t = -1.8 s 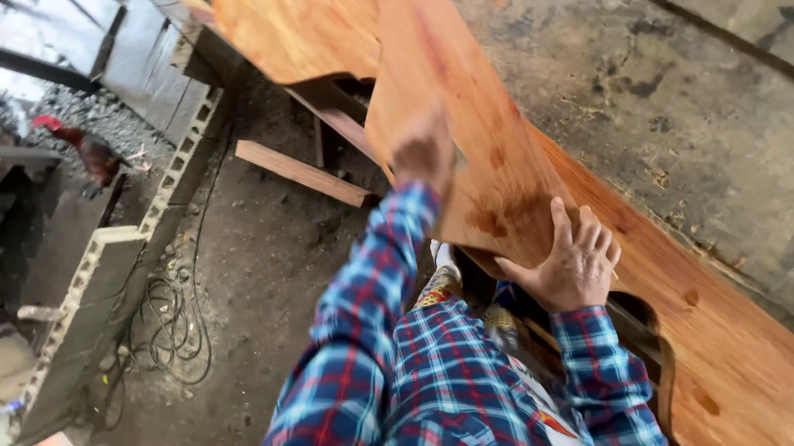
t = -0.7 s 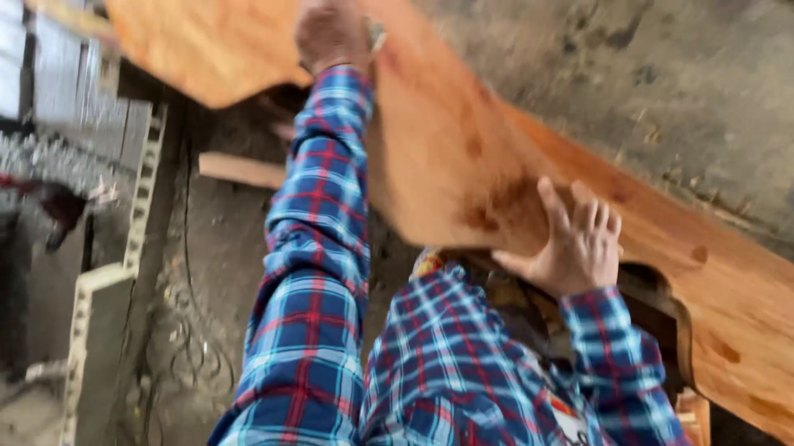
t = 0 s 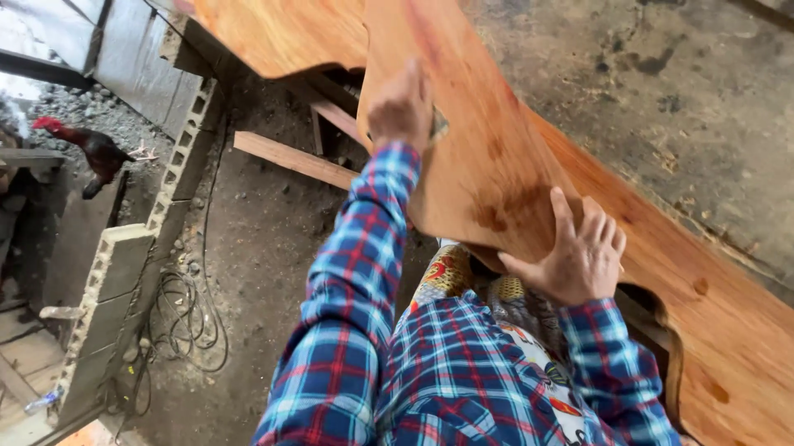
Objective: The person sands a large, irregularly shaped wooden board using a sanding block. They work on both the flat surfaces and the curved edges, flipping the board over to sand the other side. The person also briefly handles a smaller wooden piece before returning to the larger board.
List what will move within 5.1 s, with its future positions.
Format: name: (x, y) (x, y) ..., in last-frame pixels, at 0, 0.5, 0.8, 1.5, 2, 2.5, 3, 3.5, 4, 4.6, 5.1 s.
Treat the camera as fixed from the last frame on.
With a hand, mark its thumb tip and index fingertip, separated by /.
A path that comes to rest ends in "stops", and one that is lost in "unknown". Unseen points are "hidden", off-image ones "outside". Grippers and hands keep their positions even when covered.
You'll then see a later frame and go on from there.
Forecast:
short shaped wooden board: (465, 124) (457, 118) (450, 120) (456, 120) (444, 125) (453, 115) (448, 108) (456, 116) stops
folded sandpaper pad: (424, 121) outside (404, 129) (383, 94) (439, 201) (387, 37) (438, 176) (397, 53) (417, 118) (407, 92) (390, 21)
left hand: (424, 78)/(420, 61) outside (395, 78)/(399, 73) (375, 49)/(370, 29) (433, 154)/(430, 136) outside (433, 129)/(430, 127) (389, 6)/outside (401, 63)/(404, 65) (400, 42)/(396, 29) outside/(378, 2)
right hand: (504, 260)/(560, 191) (501, 257)/(556, 189) (499, 259)/(554, 190) (498, 253)/(552, 184) (502, 260)/(553, 189) (499, 251)/(553, 181) (503, 256)/(561, 185) (501, 254)/(560, 178) (500, 249)/(558, 180) (502, 248)/(560, 178) (500, 248)/(553, 176)

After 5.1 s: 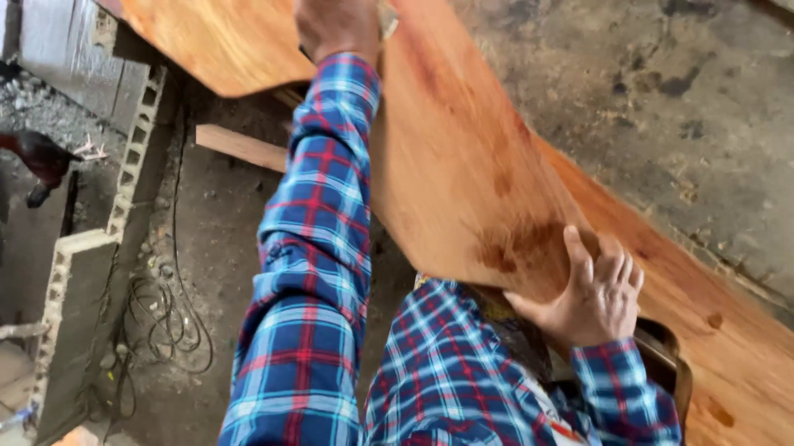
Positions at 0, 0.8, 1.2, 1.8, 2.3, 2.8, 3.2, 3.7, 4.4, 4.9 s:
short shaped wooden board: (459, 149) (471, 142) (464, 142) (463, 152) (463, 147) (469, 141) (452, 143) (458, 128) (497, 146) (559, 136)
folded sandpaper pad: (372, 22) (412, 92) outside (463, 242) outside (435, 148) (459, 241) (442, 202) (467, 144) (529, 150)
left hand: outside (407, 35)/(397, 9) outside (466, 194)/(467, 187) outside (430, 81)/(431, 80) (461, 193)/(468, 188) (447, 146)/(445, 154) (479, 79)/(478, 63) (564, 87)/(566, 82)
right hand: (510, 297)/(572, 228) (515, 297)/(583, 228) (513, 290)/(582, 220) (518, 305)/(591, 241) (519, 297)/(586, 223) (517, 299)/(589, 227) (520, 299)/(591, 239) (517, 286)/(581, 223) (550, 274)/(648, 199) (560, 290)/(675, 246)

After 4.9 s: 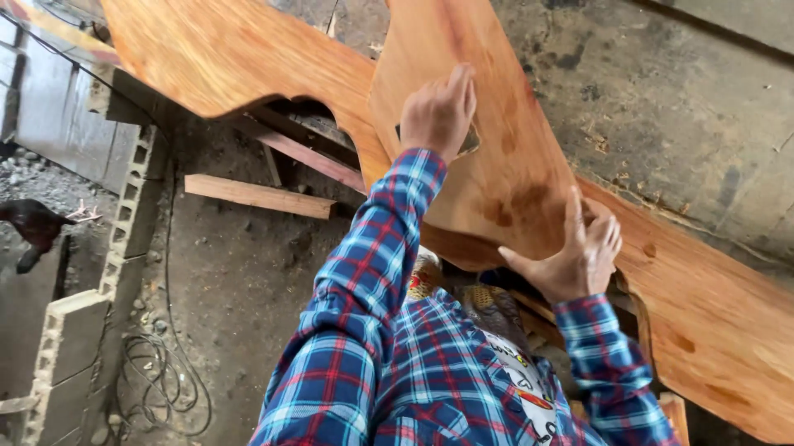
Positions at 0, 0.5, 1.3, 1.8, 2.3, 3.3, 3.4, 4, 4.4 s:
short shaped wooden board: (471, 118) (451, 120) (478, 66) (466, 100) (485, 82) (479, 74) (483, 73) (470, 63) (475, 79)
folded sandpaper pad: (453, 134) (434, 211) (434, 57) (447, 198) (441, 40) (428, 95) (425, 51) (441, 166) (427, 15)
left hand: (467, 80)/(467, 76) (440, 170)/(440, 168) (441, 3)/outside (448, 153)/(446, 147) outside (436, 49)/(431, 33) outside (459, 118)/(460, 119) outside
right hand: (502, 249)/(576, 187) (463, 281)/(509, 215) (433, 229)/(486, 162) (468, 260)/(500, 196) (468, 246)/(496, 188) (473, 241)/(498, 182) stops

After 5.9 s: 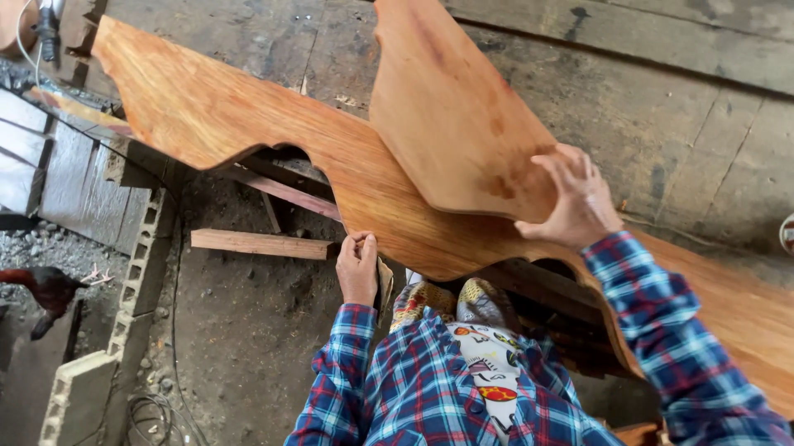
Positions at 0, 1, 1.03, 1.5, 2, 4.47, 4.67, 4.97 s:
short shaped wooden board: (459, 124) (488, 87) (487, 86) (486, 81) (496, 94) stops
long scalloped wooden board: (428, 223) (428, 223) (428, 223) (428, 223) (428, 223) (399, 253) (410, 283) (422, 326)
folded sandpaper pad: (378, 279) (389, 303) (389, 304) (387, 303) (441, 138) (483, 87) stops
left hand: (373, 239)/(372, 235) (384, 251)/(388, 288) (384, 251)/(387, 288) (389, 254)/(385, 279) (422, 65)/(433, 93) (327, 191)/(329, 189) (338, 214)/(338, 206) (356, 271)/(359, 263)
right hand: (521, 230)/(533, 158) (588, 163)/(575, 95) (588, 162)/(575, 94) (585, 158)/(581, 90) (563, 194)/(586, 158) unknown

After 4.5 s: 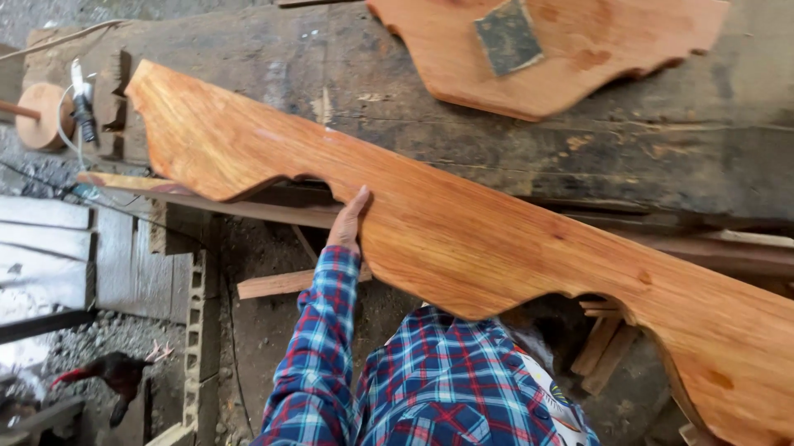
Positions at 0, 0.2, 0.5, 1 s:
long scalloped wooden board: (457, 238) (483, 264) (519, 308) (516, 390)
left hand: (376, 185)/(373, 189) (393, 205)/(387, 202) (427, 255)/(425, 249) (434, 318)/(432, 309)

